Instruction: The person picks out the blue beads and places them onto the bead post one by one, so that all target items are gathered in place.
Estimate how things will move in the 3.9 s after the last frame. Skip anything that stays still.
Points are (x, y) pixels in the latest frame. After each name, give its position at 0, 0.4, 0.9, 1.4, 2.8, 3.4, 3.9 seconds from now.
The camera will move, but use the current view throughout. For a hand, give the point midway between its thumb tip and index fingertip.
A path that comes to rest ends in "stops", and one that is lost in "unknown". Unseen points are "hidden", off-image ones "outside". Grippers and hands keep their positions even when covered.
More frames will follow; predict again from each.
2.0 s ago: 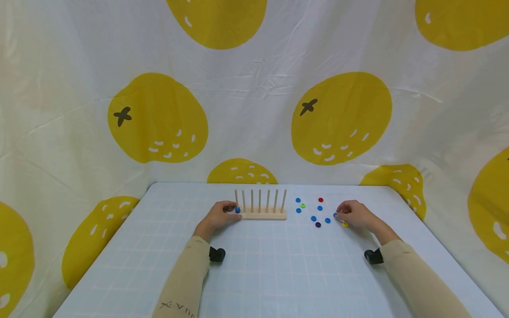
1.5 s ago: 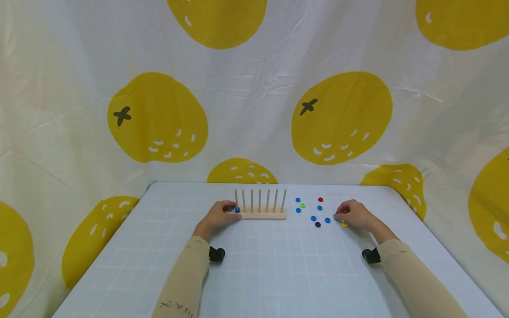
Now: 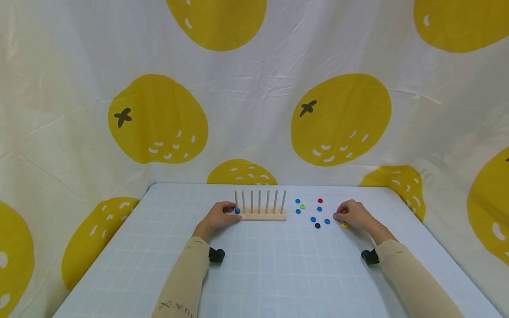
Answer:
blue bead: (335, 215) (332, 209) (323, 203) (309, 198) (272, 193) (258, 190) (248, 187)
right hand: (337, 218) (333, 213) (323, 206) (308, 203) (271, 199) (255, 193) (246, 191)

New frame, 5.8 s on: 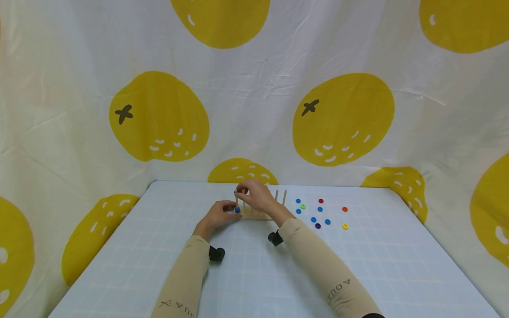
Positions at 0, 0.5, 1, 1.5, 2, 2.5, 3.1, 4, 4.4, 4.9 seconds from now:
blue bead: (236, 193) (237, 207) stops
right hand: (234, 196) (235, 194) (243, 191) (261, 193) (286, 194) (309, 201) (322, 205) (324, 211) stops

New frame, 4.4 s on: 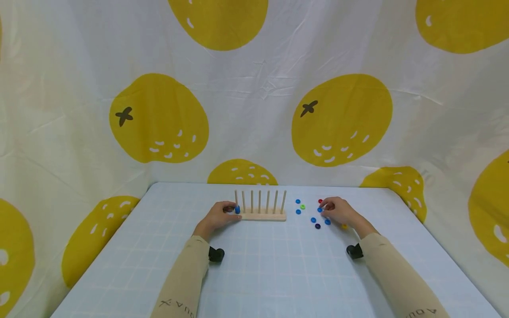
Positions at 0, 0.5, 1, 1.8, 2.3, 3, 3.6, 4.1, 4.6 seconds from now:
blue bead: (320, 209) (320, 210) (320, 210) (317, 205) (312, 202) (293, 198) (278, 196) (264, 195) (253, 191)
right hand: (321, 212) (320, 213) (321, 214) (317, 208) (311, 206) (292, 202) (277, 201) (262, 200) (251, 196)

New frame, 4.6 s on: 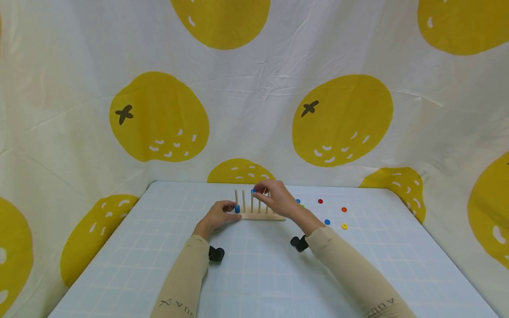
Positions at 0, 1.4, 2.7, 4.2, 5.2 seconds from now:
blue bead: (254, 191) (236, 190) (237, 204) stops
right hand: (251, 195) (233, 193) (238, 191) (303, 199) (328, 212)

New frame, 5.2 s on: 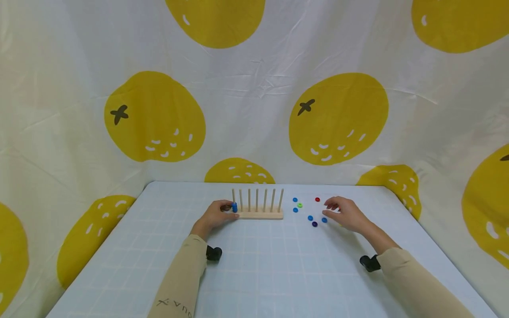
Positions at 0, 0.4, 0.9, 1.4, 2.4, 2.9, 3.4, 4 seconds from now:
blue bead: (324, 220) (324, 220) (324, 220) (324, 219) (321, 206) (311, 203) (299, 198) (281, 194)
right hand: (325, 211) (329, 214) (326, 222) (325, 223) (321, 210) (311, 206) (299, 202) (281, 199)

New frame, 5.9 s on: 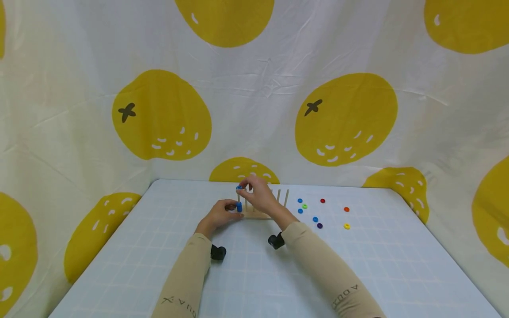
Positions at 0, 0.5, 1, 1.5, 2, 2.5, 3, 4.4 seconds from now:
blue bead: (239, 187) (239, 188) (238, 188) (238, 191) (239, 201) stops
right hand: (236, 191) (236, 191) (236, 191) (236, 193) (243, 192) (260, 193) (279, 194) (316, 207)

